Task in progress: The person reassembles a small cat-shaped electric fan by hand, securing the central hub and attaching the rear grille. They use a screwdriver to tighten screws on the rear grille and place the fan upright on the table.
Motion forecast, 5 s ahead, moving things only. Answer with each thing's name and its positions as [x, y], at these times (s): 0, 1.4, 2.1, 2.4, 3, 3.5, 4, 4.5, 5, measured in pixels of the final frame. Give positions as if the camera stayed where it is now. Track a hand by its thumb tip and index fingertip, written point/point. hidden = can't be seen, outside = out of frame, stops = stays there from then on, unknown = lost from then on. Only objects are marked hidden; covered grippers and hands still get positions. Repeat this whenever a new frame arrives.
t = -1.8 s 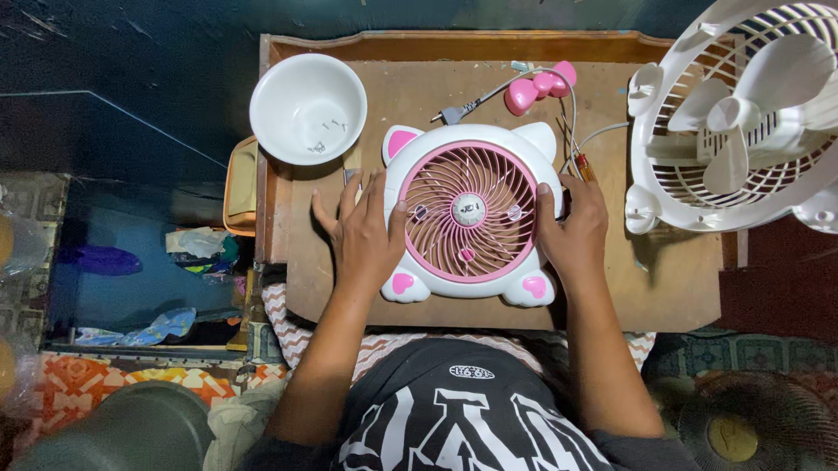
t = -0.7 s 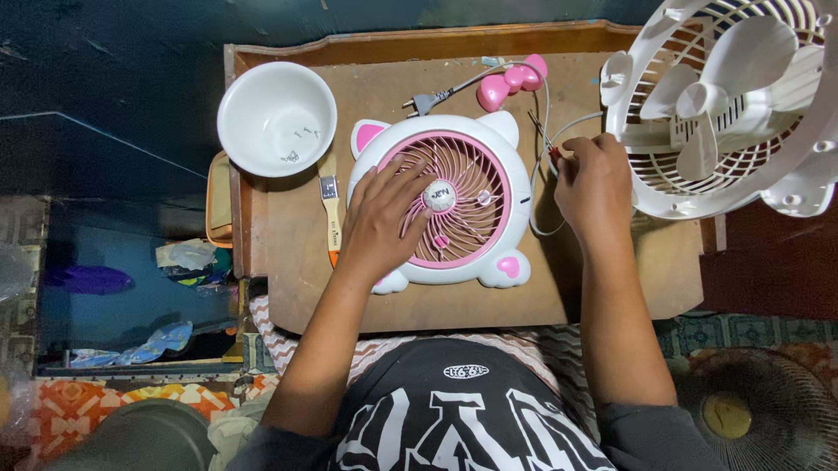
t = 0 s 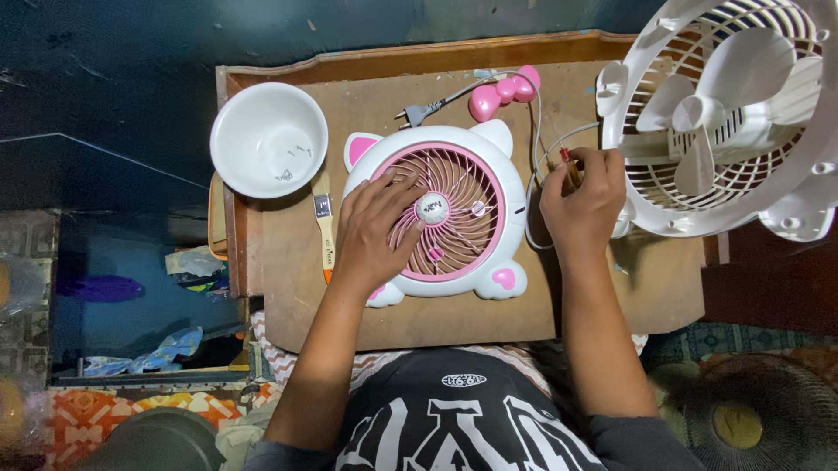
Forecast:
left hand: [423, 225]/[422, 189] [414, 223]/[413, 191] [395, 198]/[372, 168] [395, 186]/[364, 156] [380, 182]/[357, 154] [379, 176]/[357, 153] [372, 170]/[344, 143] [365, 152]/[327, 126] [337, 146]/[331, 131]
right hand: [565, 168]/[574, 156] [554, 173]/[561, 165] [580, 194]/[584, 194] [519, 220]/[531, 202] [500, 228]/[525, 206] [603, 216]/[632, 212] [705, 205]/[794, 228] [752, 190]/[773, 204] [780, 198]/[757, 194]

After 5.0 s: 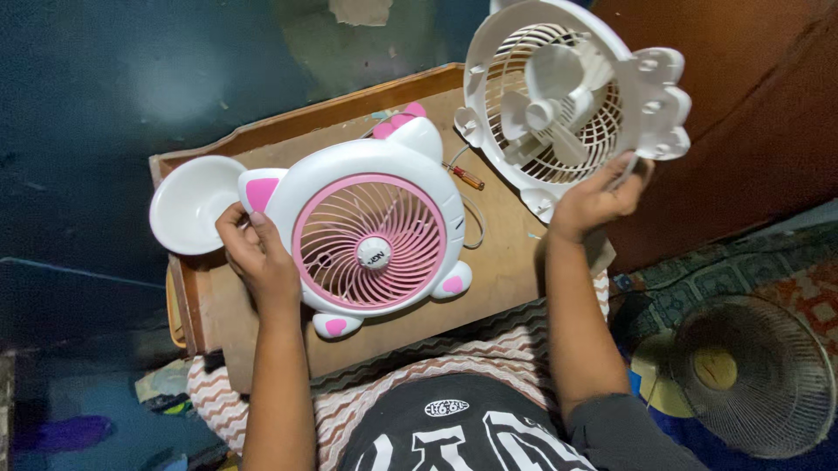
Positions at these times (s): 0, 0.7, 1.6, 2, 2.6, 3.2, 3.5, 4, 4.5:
white and pink cat-shaped front fan cover: [371, 245] [380, 264] [363, 247] [374, 234] [394, 226] [403, 216] [412, 210] stops
white rear fan grille with blades and cord: [557, 107] [519, 111] [389, 201] [395, 214] [400, 219] [407, 219] [412, 216] stops
left hand: [258, 213]/[251, 202] [233, 233]/[242, 220] [211, 227]/[229, 217] [267, 200]/[249, 190] [298, 195]/[260, 177] [297, 182]/[286, 162] [305, 177]/[303, 160] [313, 176]/[290, 154] [322, 179]/[285, 157]
right hand: [629, 155]/[617, 157] [620, 131]/[590, 126] [475, 157]/[457, 147] [475, 154]/[453, 168] [471, 169]/[463, 155] [479, 153]/[460, 135] [500, 138]/[470, 134] [468, 153]/[463, 132] [475, 146]/[462, 133]

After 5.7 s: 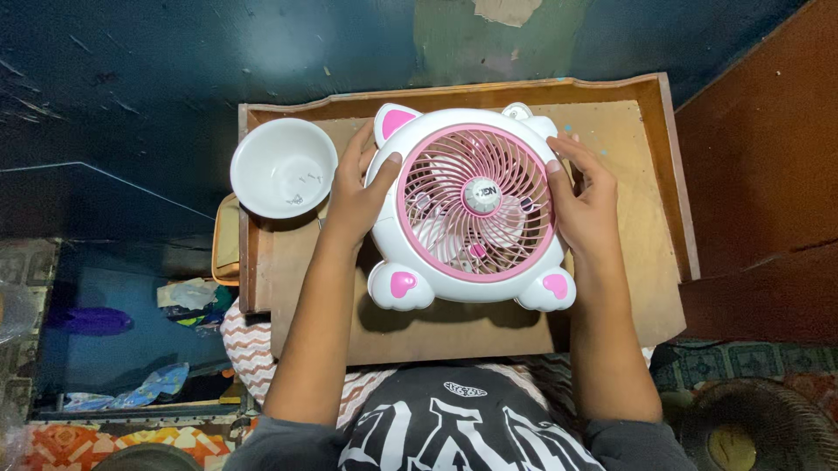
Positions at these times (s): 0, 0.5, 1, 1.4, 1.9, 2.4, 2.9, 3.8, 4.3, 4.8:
white and pink cat-shaped front fan cover: [478, 200] [478, 197] [475, 195] [475, 196] [469, 196] [442, 182] [450, 172] [466, 164] stops
white rear fan grille with blades and cord: [473, 208] [473, 205] [469, 204] [470, 205] [467, 198] [452, 159] [455, 90] [459, 85] stops
left hand: [398, 156]/[377, 117] [396, 151]/[375, 120] [391, 147]/[375, 131] [396, 168]/[377, 181] [370, 159]/[373, 161] [341, 158]/[342, 130] [348, 173]/[343, 140] [332, 174]/[331, 146] [270, 181]/[279, 174] [278, 176]/[282, 171]
right hand: [548, 165]/[549, 144] [547, 161]/[549, 140] [553, 163]/[576, 135] [557, 163]/[532, 175] [567, 161]/[544, 173] [534, 197]/[551, 150] [579, 162]/[555, 134] [559, 190]/[599, 167] [390, 247]/[370, 231] [350, 281]/[336, 268]

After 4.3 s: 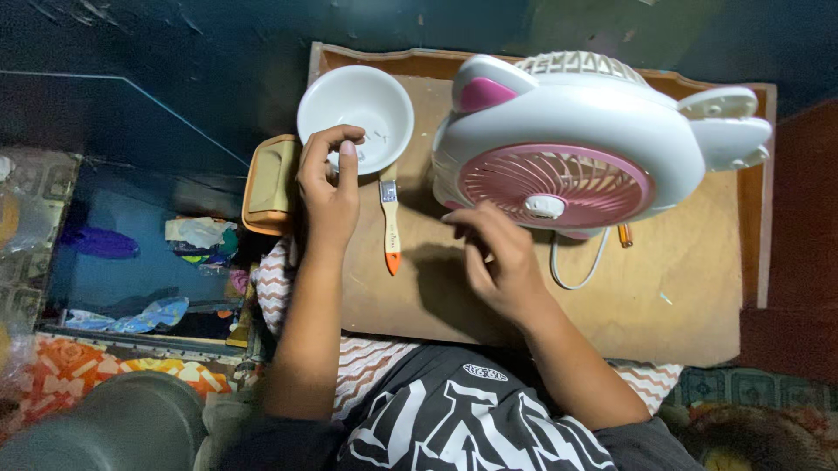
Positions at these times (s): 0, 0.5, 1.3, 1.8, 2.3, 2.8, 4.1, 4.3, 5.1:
white and pink cat-shaped front fan cover: [560, 164] [560, 164] [560, 164] [560, 164] [560, 164] [560, 164] [562, 111] [562, 110] [568, 104]
white rear fan grille with blades and cord: [580, 71] [580, 71] [580, 71] [580, 71] [580, 71] [580, 71] [641, 116] [634, 124] [642, 123]
red and amber handled screwdriver: [625, 233] [625, 233] [625, 233] [625, 233] [625, 233] [636, 203] [633, 241] [608, 235] [718, 222]
small metal screw: hidden hidden hidden hidden [551, 201] [776, 100] hidden hidden [604, 203]
left hand: [350, 144]/[358, 136] [347, 134]/[352, 129] [353, 129]/[361, 135] [376, 148]/[373, 143] [533, 207]/[538, 194] [767, 91]/[781, 73] [617, 149]/[604, 139] [604, 161]/[594, 150] [600, 209]/[615, 199]
right hand: [473, 242]/[455, 220] [415, 267]/[403, 250] [420, 266]/[411, 252] [457, 263]/[443, 251] [657, 220]/[661, 225] [637, 212]/[645, 216] [555, 192]/[615, 213] [532, 187]/[589, 219] [610, 204]/[665, 222]

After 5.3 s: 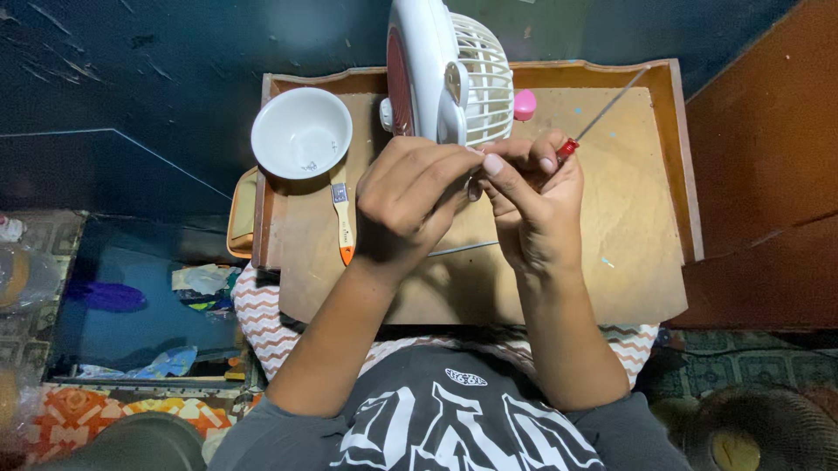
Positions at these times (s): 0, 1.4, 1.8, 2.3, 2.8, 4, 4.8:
white and pink cat-shaped front fan cover: [416, 79] [400, 66] [392, 72] [390, 75] [365, 87] [371, 64] [399, 50]
white rear fan grille with blades and cord: [479, 85] [453, 93] [445, 109] [446, 144] [429, 144] [442, 129] [462, 126]
red and amber handled screwdriver: [568, 148] [527, 117] [525, 125] [517, 110] [481, 103] [466, 116] [473, 110]
small metal screw: [482, 153] [422, 135] [417, 133] [407, 126] hidden hidden hidden
left hand: [467, 179]/[471, 153] [413, 149]/[387, 99] [407, 148]/[386, 97] [394, 141]/[374, 90] [367, 128]/[348, 80] [369, 99]/[356, 78] [392, 90]/[372, 56]
right hand: [496, 162]/[541, 162] [436, 135]/[492, 133] [428, 136]/[487, 142] [418, 128]/[479, 133] [447, 126]/[441, 114] [463, 124]/[467, 104] [485, 125]/[481, 106]

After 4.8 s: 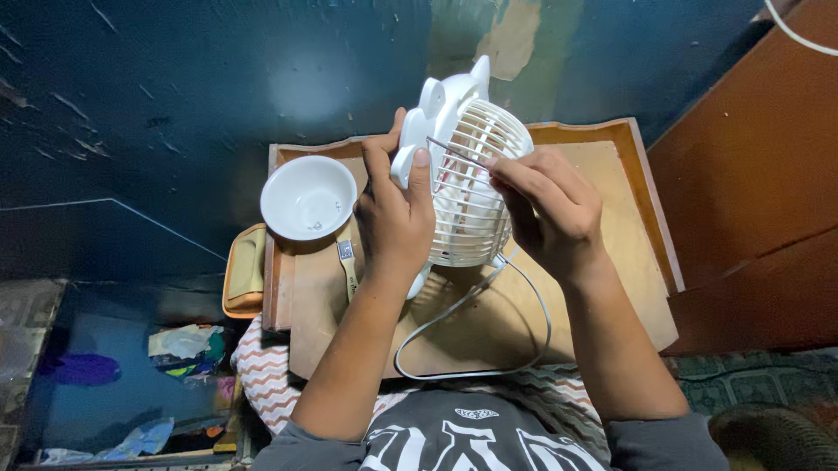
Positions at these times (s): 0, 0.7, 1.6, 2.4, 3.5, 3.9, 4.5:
white and pink cat-shaped front fan cover: [429, 124] [427, 127] [426, 124] [434, 125] [441, 125] [441, 130] [480, 131]
white rear fan grille with blades and cord: [475, 179] [475, 182] [471, 180] [479, 182] [481, 184] [484, 183] [512, 182]
red and amber handled screwdriver: [487, 166] [506, 160] [503, 167] [513, 162] [520, 168] [514, 175] [544, 192]
left hand: [419, 154]/[400, 129] [419, 154]/[401, 122] [418, 150]/[405, 122] [429, 153]/[416, 124] [437, 153]/[424, 117] [436, 159]/[421, 126] [470, 172]/[457, 150]
right hand: [498, 177]/[495, 163] [500, 163]/[519, 156] [494, 172]/[511, 158] [510, 163]/[519, 158] [509, 179]/[526, 167] [511, 177]/[520, 172] [537, 197]/[554, 193]

